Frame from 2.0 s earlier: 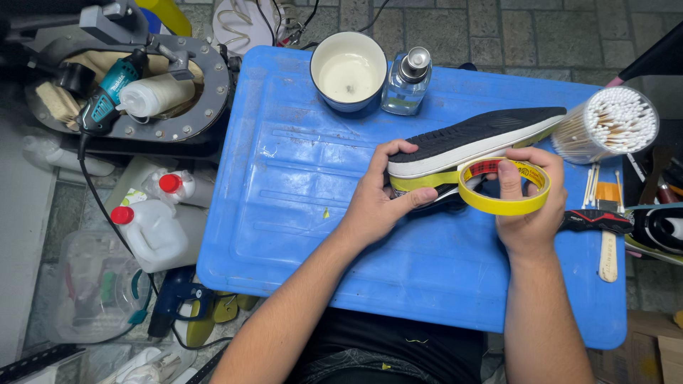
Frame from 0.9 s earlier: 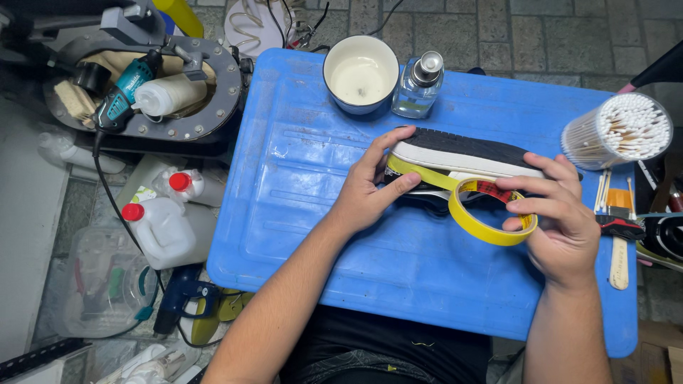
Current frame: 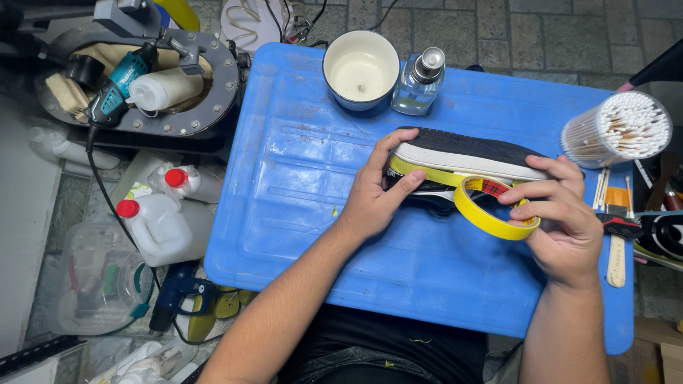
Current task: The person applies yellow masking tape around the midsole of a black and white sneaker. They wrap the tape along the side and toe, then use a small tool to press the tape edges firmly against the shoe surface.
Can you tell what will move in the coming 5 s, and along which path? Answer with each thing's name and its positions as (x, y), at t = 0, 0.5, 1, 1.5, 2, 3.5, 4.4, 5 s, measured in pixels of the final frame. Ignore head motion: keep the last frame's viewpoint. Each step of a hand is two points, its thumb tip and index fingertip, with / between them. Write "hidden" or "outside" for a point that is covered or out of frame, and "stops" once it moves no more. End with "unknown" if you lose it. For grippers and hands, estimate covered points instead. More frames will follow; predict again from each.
roll of yellow masking tape: (497, 208) (498, 208) (519, 212) (530, 211) stops
left hand: (423, 175)/(414, 133) (420, 174)/(413, 136) (424, 179)/(419, 141) (423, 177)/(418, 137) (422, 172)/(416, 135) (434, 174)/(418, 129) (439, 183)/(415, 130) (442, 181)/(416, 132)
right hand: (504, 217)/(514, 217) (504, 227)/(512, 215) (535, 234)/(540, 218) (536, 241)/(552, 212) (561, 229)/(541, 207) (566, 236)/(552, 201) (524, 205)/(542, 199) (533, 199)/(553, 197)

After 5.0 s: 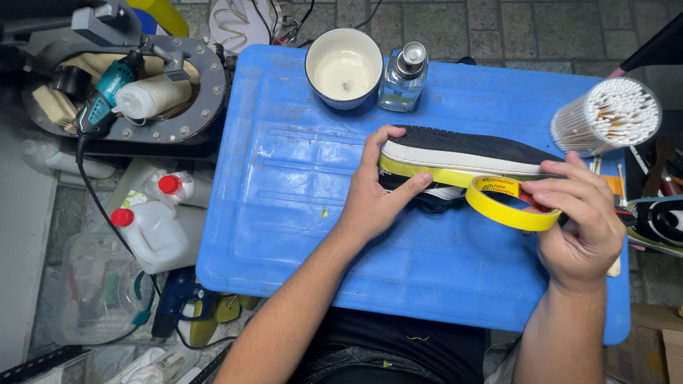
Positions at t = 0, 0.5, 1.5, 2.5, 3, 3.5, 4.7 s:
left hand: (429, 179)/(401, 130) (429, 176)/(401, 131) (436, 170)/(398, 130) (407, 170)/(402, 134) (398, 166)/(402, 134) (396, 165)/(402, 129) (436, 185)/(425, 145)
right hand: (520, 193)/(539, 191) (517, 206)/(538, 195) (511, 209)/(533, 196) (509, 210)/(532, 197) (511, 206)/(532, 195) (512, 206)/(535, 195) (529, 195)/(547, 188)

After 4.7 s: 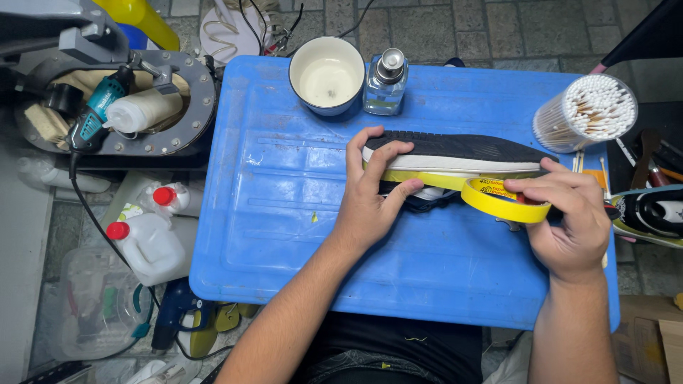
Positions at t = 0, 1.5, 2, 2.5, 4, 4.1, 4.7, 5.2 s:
roll of yellow masking tape: (506, 199) (502, 202) (502, 198) (498, 195) (496, 200) (498, 200) (520, 195) (526, 184)
left hand: (421, 184)/(407, 146) (419, 183)/(406, 147) (419, 181)/(402, 145) (420, 178)/(400, 143) (430, 177)/(422, 144) (429, 175)/(420, 145) (429, 173)/(418, 141) (435, 171)/(421, 138)
right hand: (511, 190)/(526, 183) (502, 201)/(520, 194) (497, 202)/(521, 194) (495, 193)/(519, 192) (502, 202)/(522, 199) (495, 201)/(519, 198) (523, 201)/(539, 190) (536, 189)/(553, 179)

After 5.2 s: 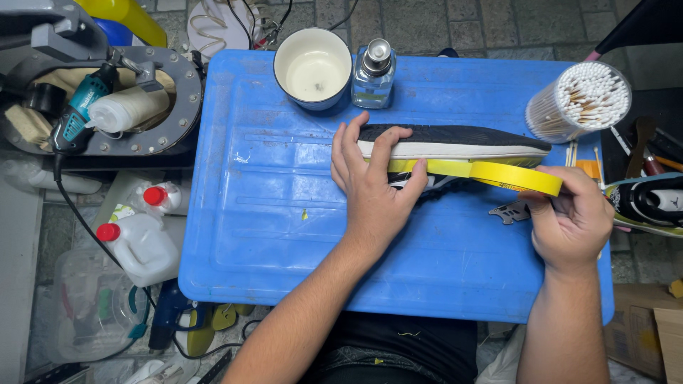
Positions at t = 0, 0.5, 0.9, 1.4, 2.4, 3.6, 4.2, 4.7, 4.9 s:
roll of yellow masking tape: (515, 179) (513, 176) (516, 177) (518, 186) (534, 186) (529, 193) stops
left hand: (424, 168)/(408, 135) (426, 165)/(410, 133) (434, 161)/(430, 133) (434, 161)/(431, 135) (438, 166)/(430, 137) (442, 166)/(428, 138) (448, 167)/(428, 137) (452, 168)/(450, 134) (455, 170)/(449, 136)
right hand: (526, 184)/(542, 174) (519, 187)/(542, 168) (516, 183)/(545, 161) (518, 196)/(539, 184) (546, 197)/(558, 184) (555, 225)/(559, 192) (557, 225)/(558, 189) (551, 228)/(556, 191) (551, 233)/(554, 196)

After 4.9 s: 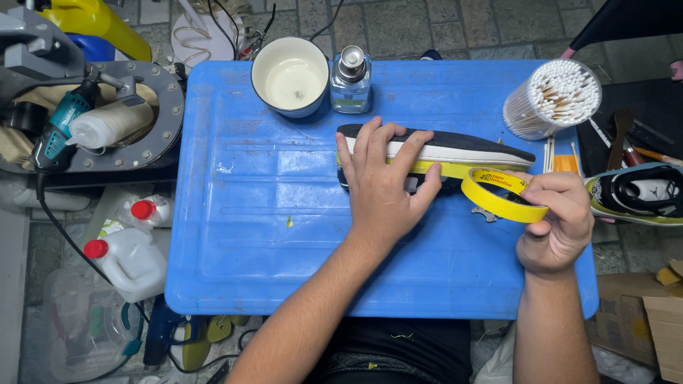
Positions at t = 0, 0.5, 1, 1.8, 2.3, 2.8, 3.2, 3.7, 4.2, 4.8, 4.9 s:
roll of yellow masking tape: (505, 195) (503, 198) (501, 199) (501, 199) (497, 207) (503, 198) (503, 194) stops
right hand: (529, 231)/(532, 194) (526, 234)/(531, 197) (523, 233)/(528, 196) (525, 239)/(531, 200) (511, 251)/(522, 215) (522, 234)/(530, 202) (524, 232)/(531, 197) (525, 227)/(533, 197) (524, 221)/(530, 195) (506, 222)/(523, 204) (506, 221)/(523, 204)

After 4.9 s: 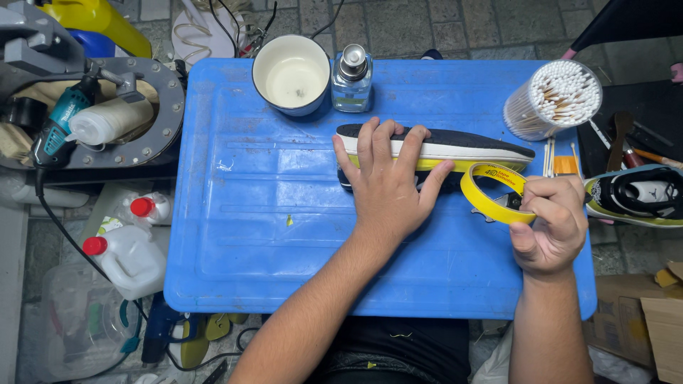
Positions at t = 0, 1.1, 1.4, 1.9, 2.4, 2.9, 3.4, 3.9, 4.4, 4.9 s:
roll of yellow masking tape: (499, 192) (508, 193) (512, 196) (508, 191) (501, 196) (499, 195) (503, 196) (505, 193) (470, 217) (470, 217)
left hand: (448, 166)/(422, 133) (458, 166)/(420, 134) (459, 166)/(421, 132) (468, 168)/(483, 143) (485, 172)/(484, 161) (484, 173)/(478, 163) (484, 181)/(478, 168) (482, 170)/(473, 161) (471, 175)/(486, 161) (459, 182)/(491, 154)
right hand: (506, 221)/(524, 204) (501, 222)/(527, 208) (497, 221)/(524, 210) (499, 218)/(508, 206) (486, 227)/(491, 217) (474, 199)/(492, 187) (465, 192)/(478, 191) (464, 196)/(474, 183) (476, 199)/(499, 180) (482, 163)/(489, 156)

